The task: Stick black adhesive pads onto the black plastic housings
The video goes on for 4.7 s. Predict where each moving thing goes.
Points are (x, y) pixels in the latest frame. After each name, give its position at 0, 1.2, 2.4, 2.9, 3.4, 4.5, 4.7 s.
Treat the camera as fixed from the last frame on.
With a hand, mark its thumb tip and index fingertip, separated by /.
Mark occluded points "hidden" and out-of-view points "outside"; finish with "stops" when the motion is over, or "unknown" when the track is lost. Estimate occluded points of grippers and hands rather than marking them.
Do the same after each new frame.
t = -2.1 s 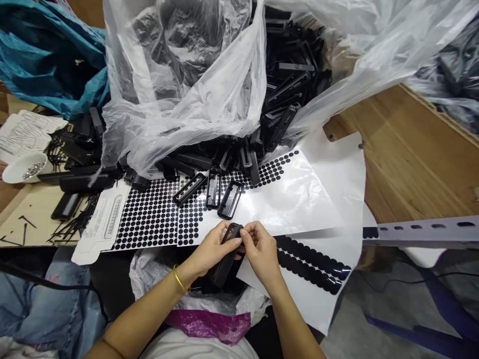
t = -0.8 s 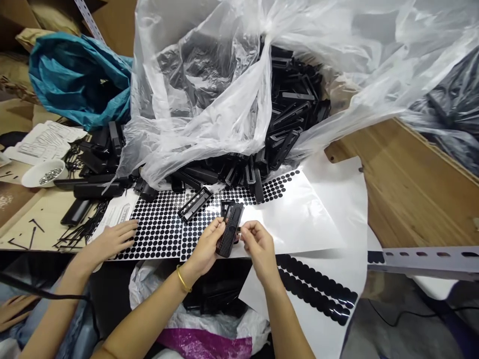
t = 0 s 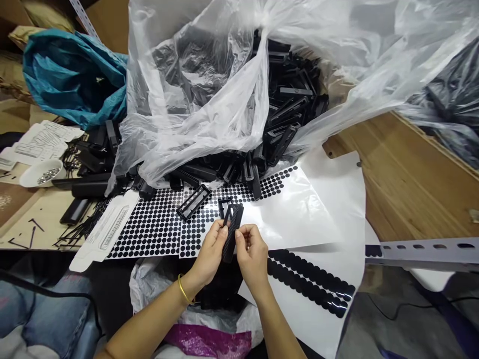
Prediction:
black plastic housing: (232, 233) (241, 258) (235, 262) (230, 262) hidden hidden hidden
black plastic housing: (225, 210) (225, 210) (225, 210) (225, 210) (227, 213) (226, 233) (227, 235)
left hand: (229, 225)/(232, 227) (247, 246)/(249, 235) (249, 249)/(245, 242) (244, 248)/(239, 243) (232, 219)/(227, 222) (227, 222)/(228, 223) (228, 224)/(229, 226)
right hand: (237, 231)/(237, 236) (262, 246)/(264, 255) (252, 238)/(254, 246) (246, 240)/(248, 242) (246, 218)/(243, 221) (232, 228)/(232, 233) (232, 230)/(231, 234)

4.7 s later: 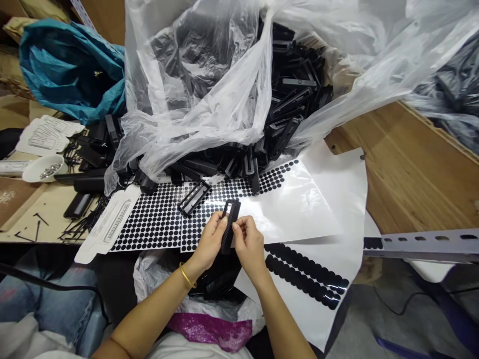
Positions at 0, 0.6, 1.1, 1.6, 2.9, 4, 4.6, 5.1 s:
black plastic housing: (229, 226) (232, 228) (242, 242) (241, 248) (231, 257) hidden hidden hidden
black plastic housing: (194, 198) (194, 198) (194, 198) (194, 198) (194, 198) (227, 227) (226, 230) (236, 236)
black oval adhesive pad: hidden (266, 261) (262, 253) (259, 245) (248, 235) hidden hidden hidden
left hand: (230, 216)/(231, 219) (236, 217)/(236, 220) (246, 226)/(245, 231) (244, 233)/(248, 236) (246, 242)/(244, 238) (227, 216)/(224, 222) (228, 217)/(225, 224) (239, 223)/(242, 226)
right hand: (234, 222)/(233, 227) (269, 257)/(267, 256) (267, 246)/(269, 253) (264, 239)/(271, 240) (252, 237)/(255, 238) (234, 222)/(234, 228) (233, 227)/(233, 232) (275, 262)/(273, 259)

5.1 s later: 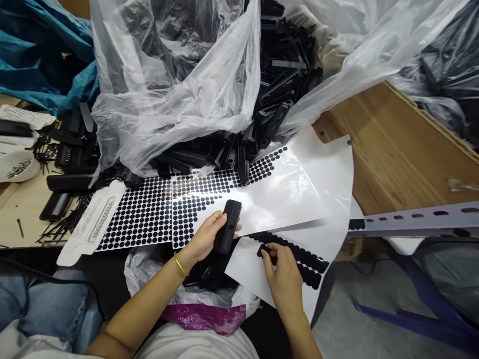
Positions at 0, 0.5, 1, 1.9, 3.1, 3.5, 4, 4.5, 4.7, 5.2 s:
black plastic housing: (228, 226) (232, 229) (233, 225) (233, 224) (230, 248) (230, 248) hidden hidden hidden hidden
black plastic housing: hidden hidden hidden hidden (162, 169) (157, 164) (195, 202) (203, 207) (204, 208) (209, 211)
left hand: (230, 213)/(234, 216) (232, 219)/(236, 219) (231, 226)/(237, 211) (231, 225)/(236, 209) (211, 204)/(216, 200) (170, 165)/(176, 167) (198, 192)/(204, 192) (207, 202)/(210, 197) (208, 201)/(211, 198) (213, 205)/(217, 202)
right hand: (266, 249)/(265, 246) (262, 247)/(265, 256) (239, 231)/(244, 239) (237, 228)/(242, 236) (250, 214)/(254, 213) (239, 207)/(237, 211) (228, 237)/(227, 245) (229, 198)/(228, 201) (228, 200)/(228, 204) (224, 206)/(227, 212)

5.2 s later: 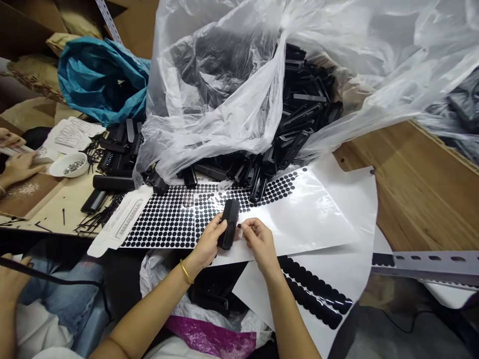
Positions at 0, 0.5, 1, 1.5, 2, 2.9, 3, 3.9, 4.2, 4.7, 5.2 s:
black plastic housing: (228, 223) (236, 232) (240, 235) (257, 240) (252, 237) (252, 241) (251, 241) (248, 237) (250, 246) (242, 240) (240, 237)
black oval adhesive pad: hidden hidden hidden (277, 277) (262, 265) (255, 250) (254, 250) (248, 250) hidden hidden hidden
left hand: (230, 219)/(233, 216) (238, 228)/(240, 224) (241, 229)/(244, 230) (259, 234)/(263, 236) (254, 239)/(257, 229) (252, 245)/(257, 229) (251, 245)/(256, 229) (248, 256)/(253, 222) (246, 264)/(256, 231) (244, 258)/(248, 230) (243, 248)/(242, 221)
right hand: (241, 220)/(243, 227) (242, 230)/(241, 235) (265, 240)/(264, 241) (281, 276)/(279, 271) (268, 261)/(270, 266) (256, 248)/(262, 249) (255, 247)/(261, 248) (250, 247)/(257, 254) (253, 247)/(268, 230) (278, 241)/(283, 236) (274, 243)/(279, 236)

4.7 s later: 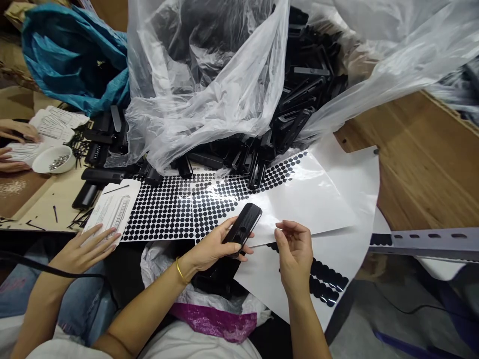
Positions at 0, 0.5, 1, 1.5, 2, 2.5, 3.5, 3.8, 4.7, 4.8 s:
black plastic housing: (241, 229) (240, 226) (236, 218) hidden hidden hidden hidden hidden hidden hidden
black plastic housing: (184, 167) (184, 167) (184, 167) (184, 167) (198, 175) (235, 222) (262, 247) (267, 242) (245, 252) (244, 252)
left hand: (244, 246)/(248, 218) (243, 236)/(241, 209) (236, 222)/(237, 205) (199, 179)/(197, 171) (192, 178)/(195, 186) (233, 217)/(236, 217) (265, 232)/(260, 244) (272, 228)/(269, 239) (252, 235)/(257, 227) (252, 234)/(256, 227)
right hand: (279, 228)/(284, 222) (274, 229)/(280, 222) (271, 228)/(275, 221) (256, 224)/(255, 224) (223, 214)/(222, 217) (242, 217)/(243, 224) (295, 263)/(294, 262) (286, 264)/(285, 269) (267, 232)/(275, 235) (266, 232)/(276, 236)

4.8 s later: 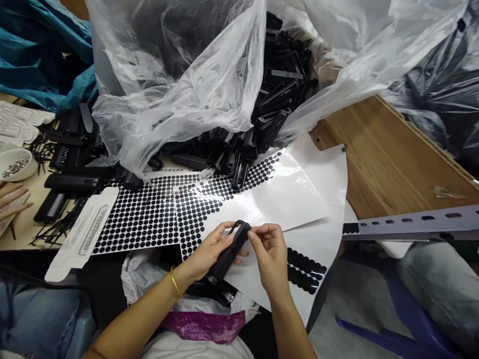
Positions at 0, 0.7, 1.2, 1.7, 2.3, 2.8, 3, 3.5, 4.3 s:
black plastic housing: (230, 251) (227, 251) (223, 250) (215, 245) hidden hidden hidden hidden hidden
black plastic housing: hidden (238, 173) (238, 173) (238, 173) (228, 170) (215, 219) (218, 220) (219, 222) (248, 227)
left hand: (236, 233)/(241, 226) (239, 233)/(236, 226) (236, 234)/(232, 229) (234, 244)/(231, 237) (229, 178)/(222, 181) (214, 212)/(214, 219) (217, 215)/(218, 222) (220, 217)/(220, 223) (250, 218)/(245, 228)
right hand: (249, 230)/(259, 232) (246, 229)/(253, 233) (240, 232)/(241, 234) (266, 227)/(273, 215) (220, 212)/(217, 211) (225, 215)/(226, 220) (225, 216)/(225, 221) (226, 220)/(227, 225) (271, 261)/(271, 258)

